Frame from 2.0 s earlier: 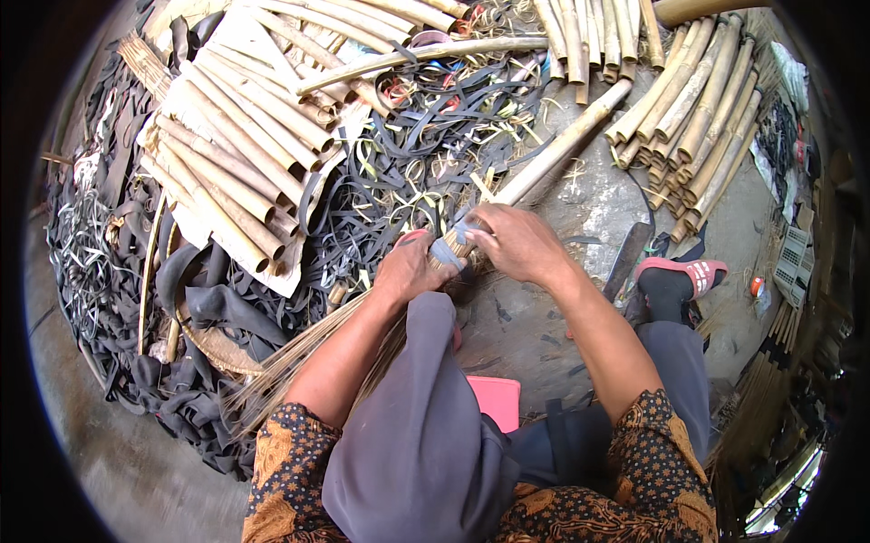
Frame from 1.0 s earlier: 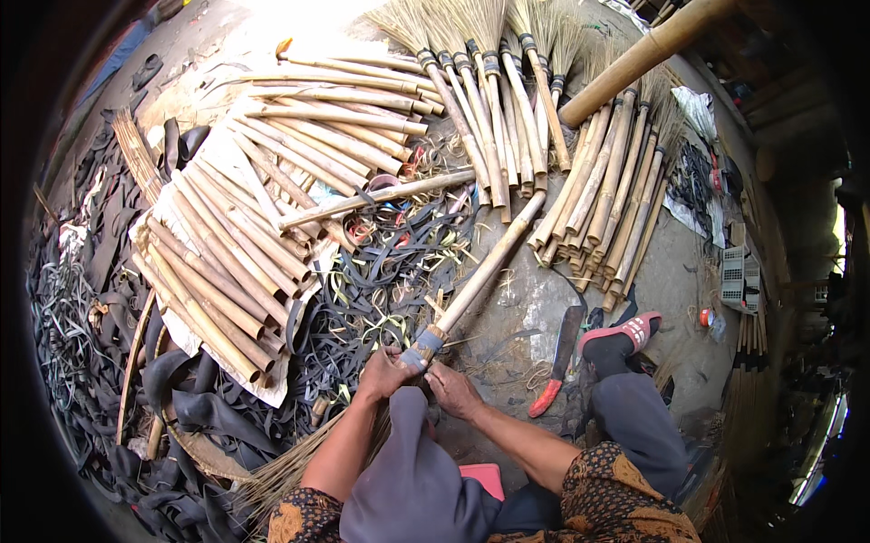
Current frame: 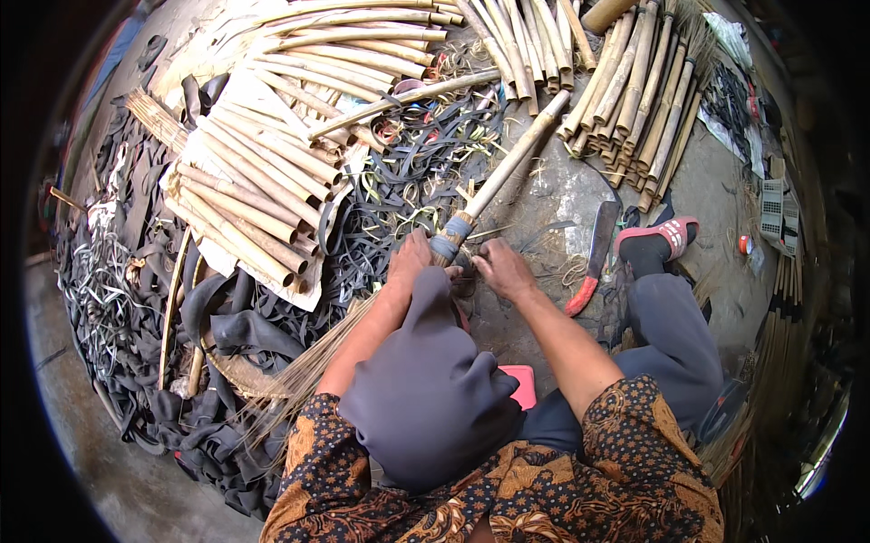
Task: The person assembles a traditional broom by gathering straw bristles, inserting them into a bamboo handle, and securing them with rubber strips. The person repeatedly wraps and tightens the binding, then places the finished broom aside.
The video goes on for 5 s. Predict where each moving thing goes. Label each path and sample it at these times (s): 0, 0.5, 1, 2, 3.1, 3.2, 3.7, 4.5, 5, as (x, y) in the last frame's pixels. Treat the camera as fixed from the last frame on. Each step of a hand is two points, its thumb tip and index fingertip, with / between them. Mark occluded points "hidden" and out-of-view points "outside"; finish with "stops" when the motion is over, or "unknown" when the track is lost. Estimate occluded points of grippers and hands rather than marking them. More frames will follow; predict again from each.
straw broom with bamboo handle: (458, 228) (452, 227) (439, 225) (422, 204) (459, 235) (459, 235) (459, 235) (459, 235) (425, 213)
thin bunch of loose straw bristles: hidden (695, 316) (695, 316) (695, 316) (695, 316) (695, 316) (696, 348) (676, 365) (686, 362)
left hand: (454, 269)/(424, 237) (441, 263)/(434, 251) (430, 252)/(418, 241) (373, 251)/(366, 245) (421, 163)/(399, 142) (409, 163)/(385, 145) (412, 153)/(392, 139) (380, 213)/(366, 207) (345, 240)/(328, 224)
right hand: (481, 258)/(489, 253) (533, 303)/(539, 303) (534, 303)/(538, 304) (670, 345)/(670, 338) (631, 352)/(642, 367) (630, 345)/(645, 361) (646, 379)/(655, 382) (635, 399)/(651, 406) (680, 382)/(687, 380)

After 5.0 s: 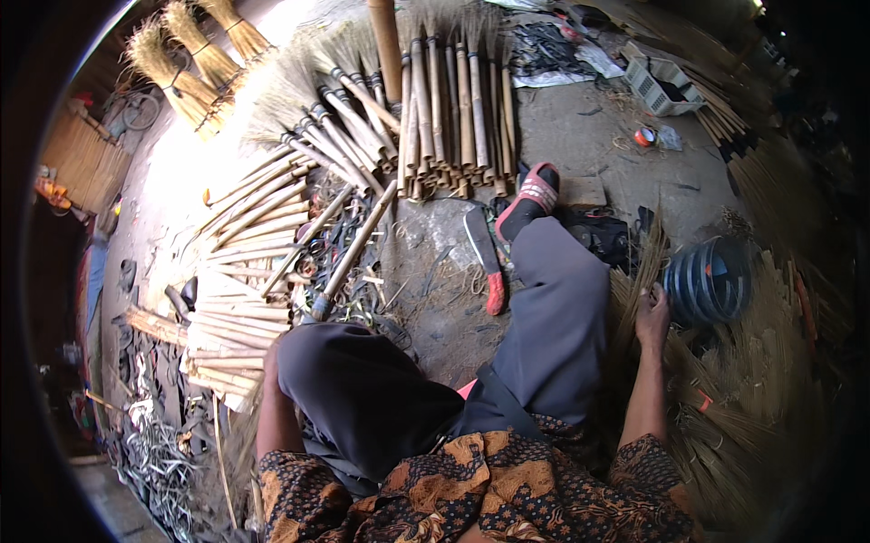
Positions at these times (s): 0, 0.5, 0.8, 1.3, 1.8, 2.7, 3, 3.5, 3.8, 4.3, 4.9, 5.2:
straw broom with bamboo handle: (324, 301) (214, 343) (228, 323) (321, 271) (307, 215) (410, 76) stops
left hand: (301, 347)/(289, 342) (169, 366)/(161, 340) (157, 358)/(140, 306) (311, 223)/(298, 207) (258, 226)/(248, 231) (338, 257)/(324, 241) (344, 254)/(332, 240) (347, 237)/(342, 229) (340, 233)/(337, 225) (263, 260)/(263, 248) (279, 305)/(271, 305) (289, 294)/(283, 289)
right hand: (643, 291)/(655, 284) (461, 260)/(473, 200) (428, 327)/(436, 303) (440, 317)/(456, 334) (427, 317)/(438, 309) (387, 207)/(397, 205) (460, 371)/(469, 370) (577, 257)/(575, 241) (706, 264)/(696, 260) (581, 329)/(575, 333) (582, 276)/(582, 279) (601, 267)/(605, 262)

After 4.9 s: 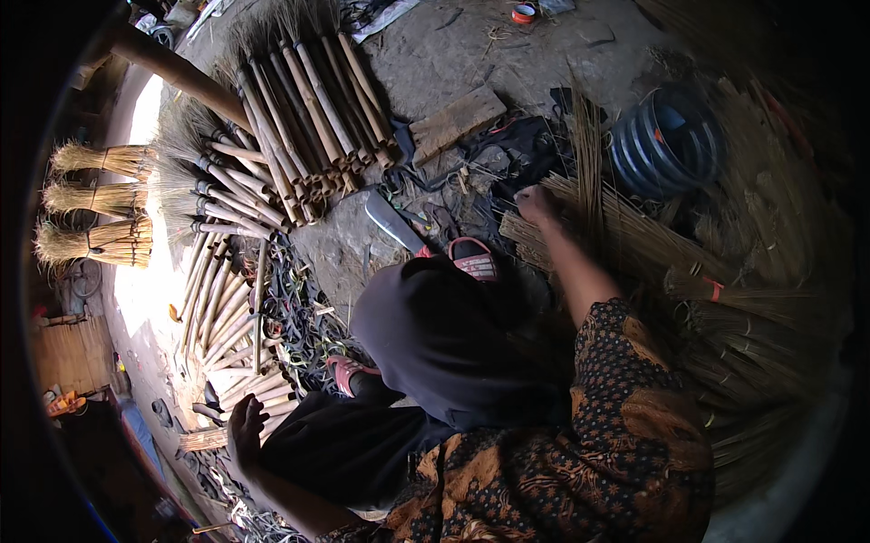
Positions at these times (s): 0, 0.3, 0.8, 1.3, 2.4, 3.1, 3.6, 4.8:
wide black rubber strip: hidden hidden hidden (512, 171) (512, 171) (518, 182) (574, 175) (691, 330)
left hand: (251, 400)/(251, 396) (250, 388)/(249, 381) (254, 398)/(252, 392) (257, 399)/(255, 392) (260, 396)/(256, 389) (259, 390)/(255, 381) (260, 383)/(257, 375) (465, 342)/(479, 288)
right hand: (518, 198)/(521, 200) (532, 181)/(536, 173) (526, 223)/(532, 214) (492, 203)/(493, 196) (443, 207)/(451, 197) (508, 194)/(519, 192) (603, 122)/(593, 121) (472, 371)/(473, 355)

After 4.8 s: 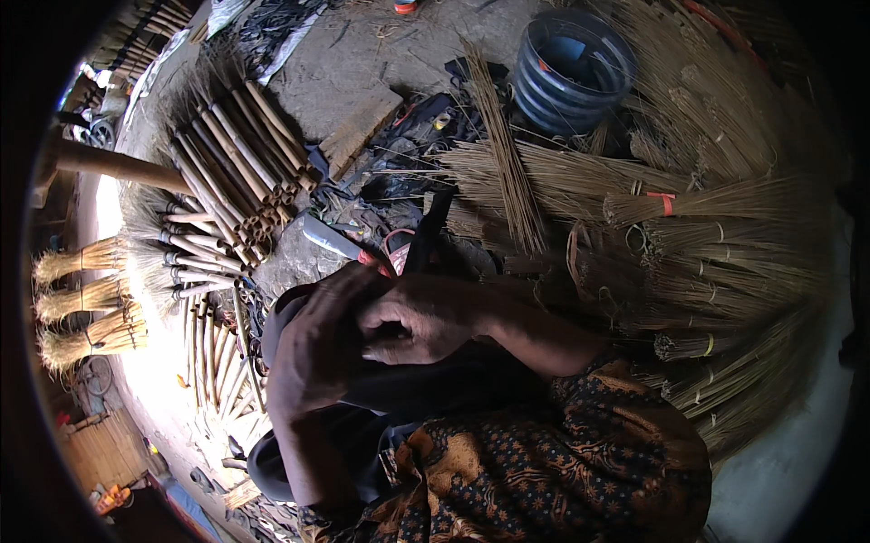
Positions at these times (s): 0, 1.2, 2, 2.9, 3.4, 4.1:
thin bunch of loose straw bristles: (503, 152) (503, 152) (488, 120) (486, 115) (422, 53) (424, 97)
wide black rubber strip: (427, 242) (452, 137) (352, 160) (303, 196) (328, 181) (318, 166)
blue ribbed plastic container: (572, 73) (575, 102) (568, 68) stops
left hand: (356, 325)/(351, 273) (403, 304)/(397, 277) (396, 311)/(398, 279) (397, 317)/(401, 282) (404, 319)/(405, 280) (354, 285)/(352, 258)
right hand: (369, 351)/(374, 336) (552, 158)/(554, 151) (495, 199)/(530, 160) (519, 165)/(526, 151) (503, 93)/(508, 69) (494, 250)/(505, 215)

